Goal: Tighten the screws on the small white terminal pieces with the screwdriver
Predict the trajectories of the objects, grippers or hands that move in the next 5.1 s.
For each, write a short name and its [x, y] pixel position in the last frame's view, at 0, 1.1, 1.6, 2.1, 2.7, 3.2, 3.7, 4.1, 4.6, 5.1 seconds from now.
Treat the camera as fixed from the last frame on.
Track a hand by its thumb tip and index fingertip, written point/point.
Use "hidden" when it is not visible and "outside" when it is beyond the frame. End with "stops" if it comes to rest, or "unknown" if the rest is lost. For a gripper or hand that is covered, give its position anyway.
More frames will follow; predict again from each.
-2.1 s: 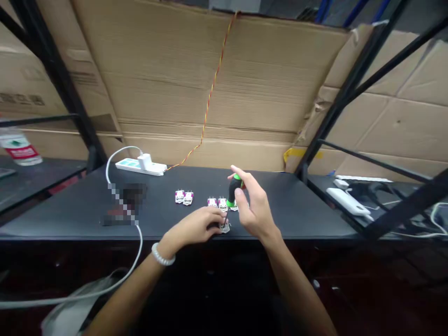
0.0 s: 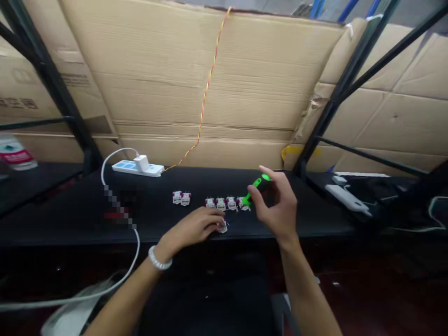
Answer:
green and black screwdriver: [254, 190] [267, 193] [267, 194] [266, 194] [266, 195] [267, 193] [266, 195] [266, 195] [274, 194] [278, 192]
left hand: [220, 227]/[224, 231] [222, 221]/[222, 229] [220, 227]/[223, 231] [221, 227]/[221, 234] [217, 227]/[217, 233] [216, 224]/[215, 230] [210, 225]/[213, 230] [208, 221]/[212, 227] [219, 225]/[226, 228] [221, 227]/[230, 223]
right hand: [251, 187]/[257, 168] [264, 189]/[271, 172] [264, 189]/[271, 172] [263, 189]/[269, 173] [263, 189]/[269, 173] [263, 190]/[269, 173] [262, 190]/[268, 173] [262, 190]/[267, 174] [270, 188]/[276, 172] [275, 187]/[280, 171]

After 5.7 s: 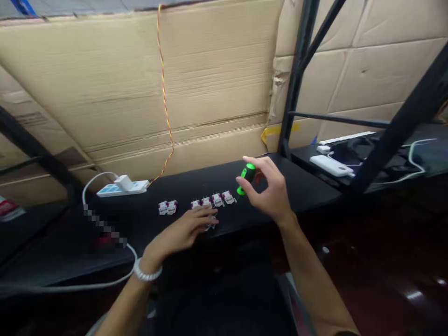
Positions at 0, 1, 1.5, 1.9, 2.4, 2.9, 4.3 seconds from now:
green and black screwdriver: [245, 181] [244, 183] [242, 184] [242, 184] [241, 184] [242, 185] [226, 188]
small white and purple terminal piece: [211, 223] hidden hidden hidden [183, 211] stops
small white and purple terminal piece: [172, 207] [172, 207] [172, 207] [172, 207] hidden hidden [211, 222]
left hand: [202, 227]/[219, 225] [208, 233]/[219, 234] [182, 227]/[190, 228] [185, 217]/[192, 218] [187, 214]/[191, 207] [189, 213]/[192, 203] [218, 229]/[218, 215]
right hand: [240, 178]/[240, 161] [239, 182]/[239, 163] [237, 183]/[236, 165] [237, 183]/[235, 165] [236, 184]/[235, 166] [236, 184]/[234, 166] [222, 186]/[224, 169]

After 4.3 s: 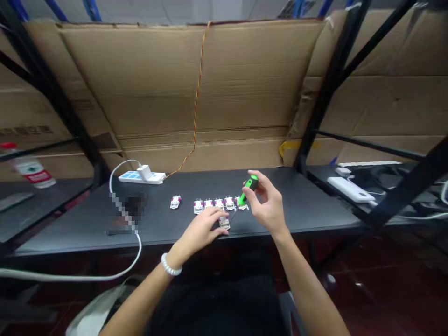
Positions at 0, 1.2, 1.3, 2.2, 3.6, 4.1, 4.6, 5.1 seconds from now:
green and black screwdriver: [246, 192] [243, 193] [243, 193] [232, 197] [232, 197] [231, 193] stops
right hand: [244, 189]/[246, 174] [240, 191]/[243, 175] [240, 191]/[243, 175] [230, 192]/[227, 175] [224, 190]/[227, 174] [224, 186]/[226, 174] [226, 187]/[225, 174] [228, 187]/[223, 171]

